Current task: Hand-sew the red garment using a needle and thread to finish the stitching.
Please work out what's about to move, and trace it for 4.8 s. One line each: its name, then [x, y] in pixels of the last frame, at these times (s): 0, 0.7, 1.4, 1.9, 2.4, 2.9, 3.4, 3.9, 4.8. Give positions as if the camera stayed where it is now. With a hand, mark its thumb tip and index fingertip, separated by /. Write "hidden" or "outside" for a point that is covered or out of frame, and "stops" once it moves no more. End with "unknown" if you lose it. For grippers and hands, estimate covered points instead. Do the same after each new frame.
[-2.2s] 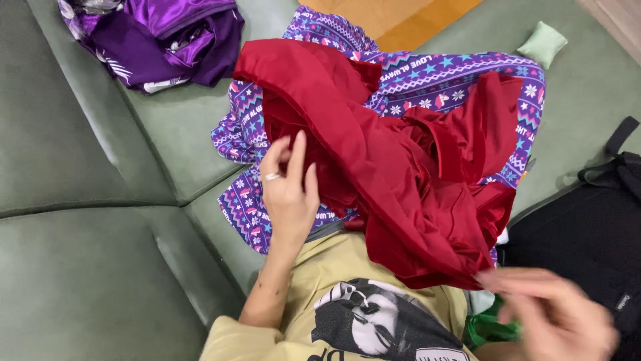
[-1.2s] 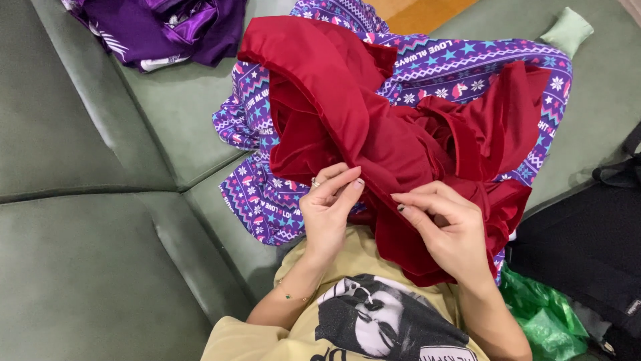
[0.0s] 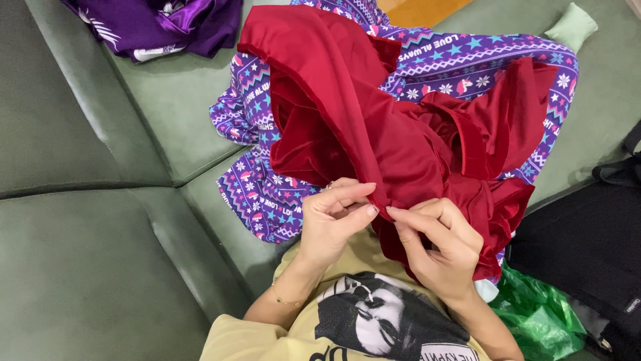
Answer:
right hand: [398, 215]/[394, 208] [393, 223]/[387, 212] [387, 221]/[383, 222] stops

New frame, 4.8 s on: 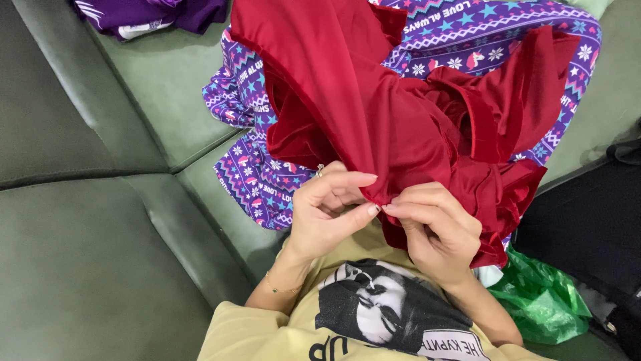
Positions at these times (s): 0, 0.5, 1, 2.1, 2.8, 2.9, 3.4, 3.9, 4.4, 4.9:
left hand: [375, 209]/[370, 175] [366, 195]/[361, 180] [366, 199]/[359, 170] [372, 201]/[366, 168] [363, 196]/[356, 174] [364, 197]/[357, 176] [363, 202]/[358, 177] [363, 201]/[358, 176] [365, 202]/[358, 179] [368, 207]/[365, 177]

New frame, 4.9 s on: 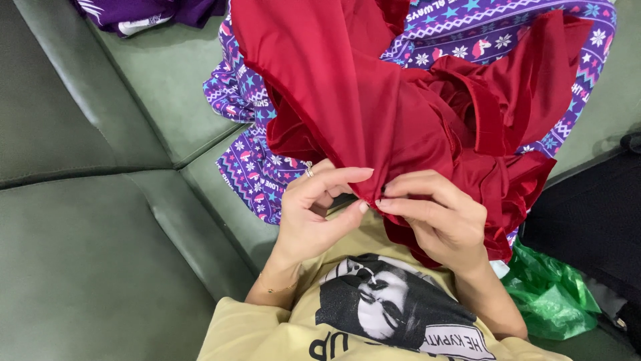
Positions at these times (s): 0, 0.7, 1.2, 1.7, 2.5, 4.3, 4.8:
red velvet garment: [404, 110] [406, 110] [404, 109] [406, 109] [410, 114] [402, 131] [401, 132]
sewing needle with thread: [376, 204] [373, 196] [372, 194] [372, 194] [385, 190] hidden hidden
left hand: [368, 203]/[365, 172] [355, 190]/[352, 174] [357, 193]/[350, 167] [358, 193]/[351, 170] [376, 198]/[374, 165] [360, 214]/[374, 209] [355, 214]/[370, 210]
right hand: [393, 198]/[380, 207] [398, 194]/[380, 199] [396, 193]/[381, 199] [389, 194]/[379, 200] [397, 180]/[385, 190] unknown

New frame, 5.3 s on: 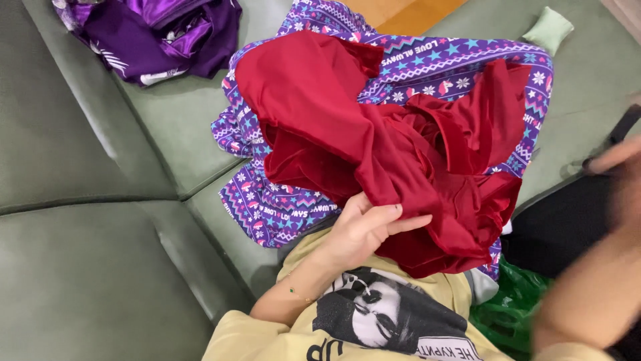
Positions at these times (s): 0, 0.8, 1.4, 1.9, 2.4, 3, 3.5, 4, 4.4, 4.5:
red velvet garment: [391, 150] [387, 145] [382, 139] stops
sewing needle with thread: hidden [442, 233] [393, 208] [365, 200] [366, 205] [364, 209] stops
left hand: [401, 206]/[401, 209] [360, 188]/[357, 172] [361, 197]/[350, 175] [359, 199]/[353, 181] [360, 202]/[353, 186] [360, 210]/[354, 181] [359, 213]/[353, 185] stops
right hand: [625, 173]/[581, 149] [448, 237]/[452, 244] [401, 202]/[399, 203] [381, 204]/[374, 195] [377, 207]/[373, 201] [388, 207]/[371, 210] [382, 210]/[369, 213] [373, 214]/[366, 216] [376, 208]/[371, 215] [377, 207]/[371, 214]

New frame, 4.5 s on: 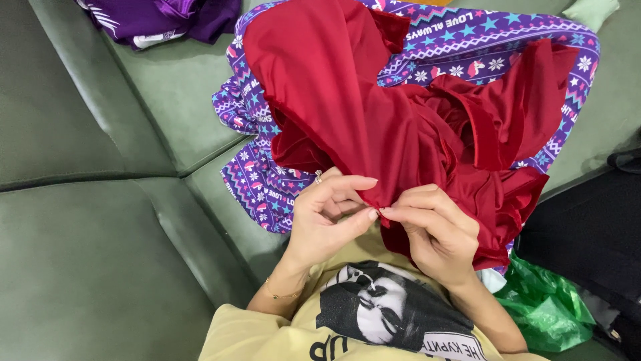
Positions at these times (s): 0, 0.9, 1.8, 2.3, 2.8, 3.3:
left hand: [374, 212]/[370, 181] [364, 197]/[359, 175] [368, 207]/[363, 178] [368, 209]/[364, 182] [371, 207]/[362, 174] [362, 200]/[357, 178]

